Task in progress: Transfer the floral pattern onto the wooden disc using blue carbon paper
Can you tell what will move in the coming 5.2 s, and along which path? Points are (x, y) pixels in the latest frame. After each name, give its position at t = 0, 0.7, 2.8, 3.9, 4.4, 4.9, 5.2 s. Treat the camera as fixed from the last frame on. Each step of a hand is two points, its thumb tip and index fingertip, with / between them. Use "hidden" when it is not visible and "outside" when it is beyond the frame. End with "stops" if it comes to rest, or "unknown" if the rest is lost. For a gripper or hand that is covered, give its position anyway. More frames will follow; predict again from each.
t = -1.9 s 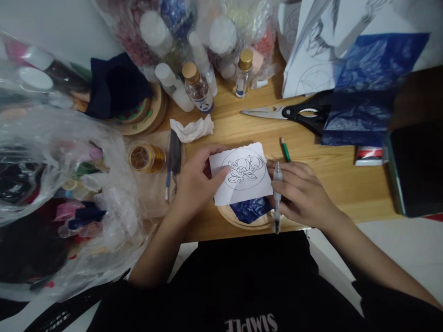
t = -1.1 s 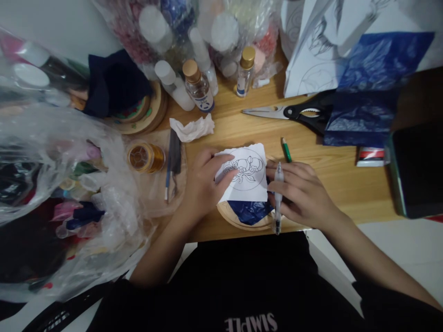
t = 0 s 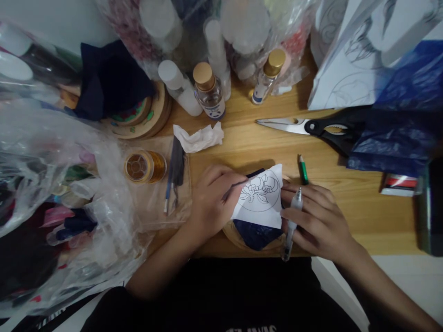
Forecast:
clear ballpoint pen: (293, 222) (293, 221) hidden (319, 214) (315, 212) stops
left hand: (244, 182)/(248, 181) (244, 177)/(247, 180) (237, 213)/(244, 204) stops

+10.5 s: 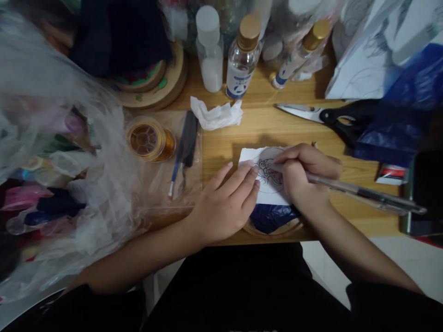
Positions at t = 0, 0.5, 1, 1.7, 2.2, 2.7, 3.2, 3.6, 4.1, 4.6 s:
clear ballpoint pen: (343, 186) (345, 186) (344, 187) (342, 186) (364, 185) (347, 185) (349, 185) (353, 186) stops
right hand: (287, 160)/(275, 167) (288, 161)/(274, 169) (287, 160)/(274, 167) (284, 162)/(273, 170) (297, 161)/(283, 163) (289, 157)/(276, 164) (292, 158)/(278, 164) (294, 158)/(280, 164) (293, 159)/(278, 165) (290, 161)/(277, 168)

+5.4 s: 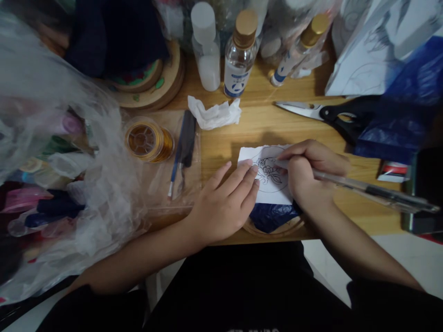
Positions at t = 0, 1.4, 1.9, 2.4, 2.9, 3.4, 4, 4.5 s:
clear ballpoint pen: (352, 184) (352, 184) (354, 183) (351, 184) (346, 184) (363, 188) (351, 184) (359, 183)

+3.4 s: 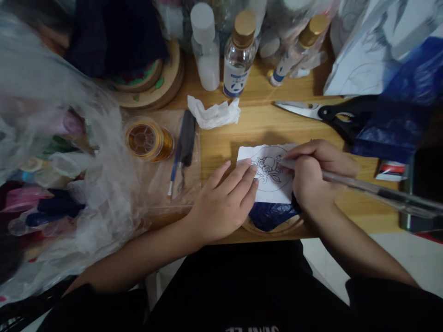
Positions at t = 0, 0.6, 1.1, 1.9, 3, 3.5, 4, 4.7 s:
clear ballpoint pen: (361, 186) (349, 183) (357, 181) (364, 182) hidden (396, 195) (356, 190) (361, 191)

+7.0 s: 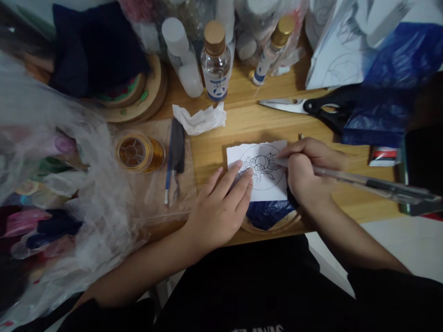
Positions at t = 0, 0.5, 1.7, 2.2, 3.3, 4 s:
clear ballpoint pen: (354, 179) (360, 179) (355, 180) (355, 181) (353, 181) (366, 184)
right hand: (292, 155)/(278, 161) (294, 156)/(279, 163) (293, 157)/(279, 165) (292, 160)/(277, 167) (291, 162)/(277, 173) (299, 156)/(284, 156)

